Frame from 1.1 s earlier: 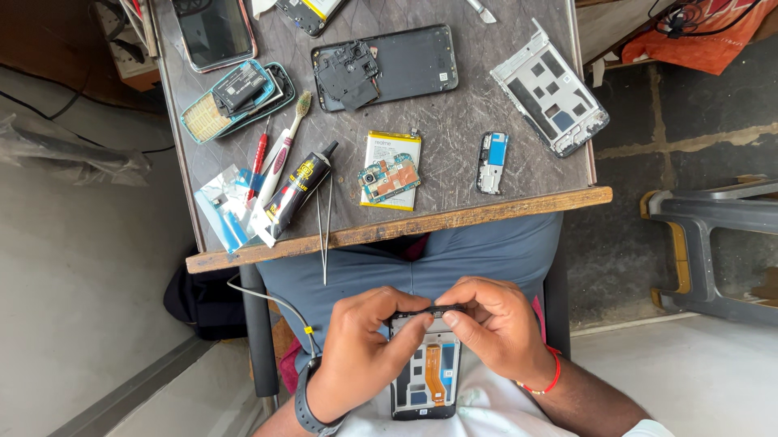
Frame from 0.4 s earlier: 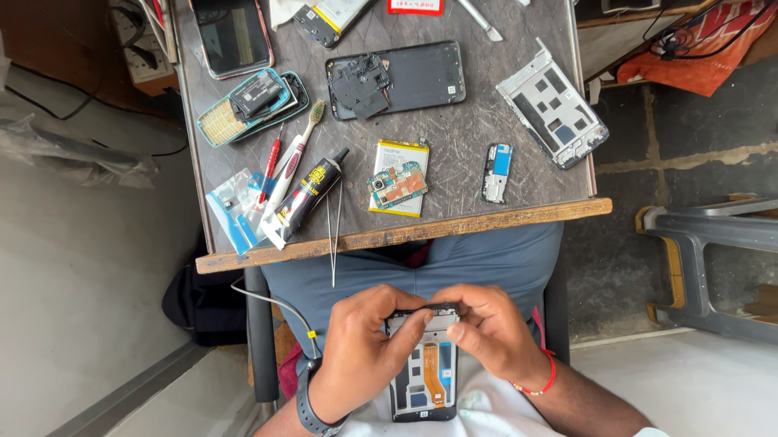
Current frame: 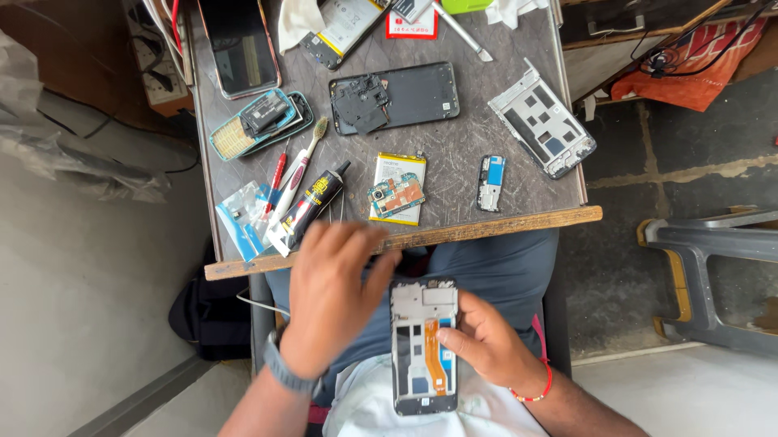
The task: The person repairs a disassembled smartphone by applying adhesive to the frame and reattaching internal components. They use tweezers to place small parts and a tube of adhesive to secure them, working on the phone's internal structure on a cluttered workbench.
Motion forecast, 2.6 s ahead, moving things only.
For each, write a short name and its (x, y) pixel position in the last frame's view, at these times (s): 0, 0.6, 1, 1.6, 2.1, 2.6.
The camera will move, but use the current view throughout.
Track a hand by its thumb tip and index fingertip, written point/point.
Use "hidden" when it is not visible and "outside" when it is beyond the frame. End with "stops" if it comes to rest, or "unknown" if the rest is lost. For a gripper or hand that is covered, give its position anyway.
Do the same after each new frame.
phone display frame with orange flex cable: (425, 346) (435, 329) (437, 322) (435, 318) stops
black motherboard cover plate: (360, 103) (360, 103) (360, 103) (360, 103) (363, 98) (382, 56)
left hand: (393, 256)/(382, 233) (393, 210)/(394, 175) (397, 211)/(396, 193) (344, 104)/(336, 101) (350, 106)/(338, 86) (363, 49)/(355, 42)
right hand: (441, 333)/(424, 301) (448, 324)/(443, 277) (449, 315)/(455, 260) (448, 311)/(454, 256) stops

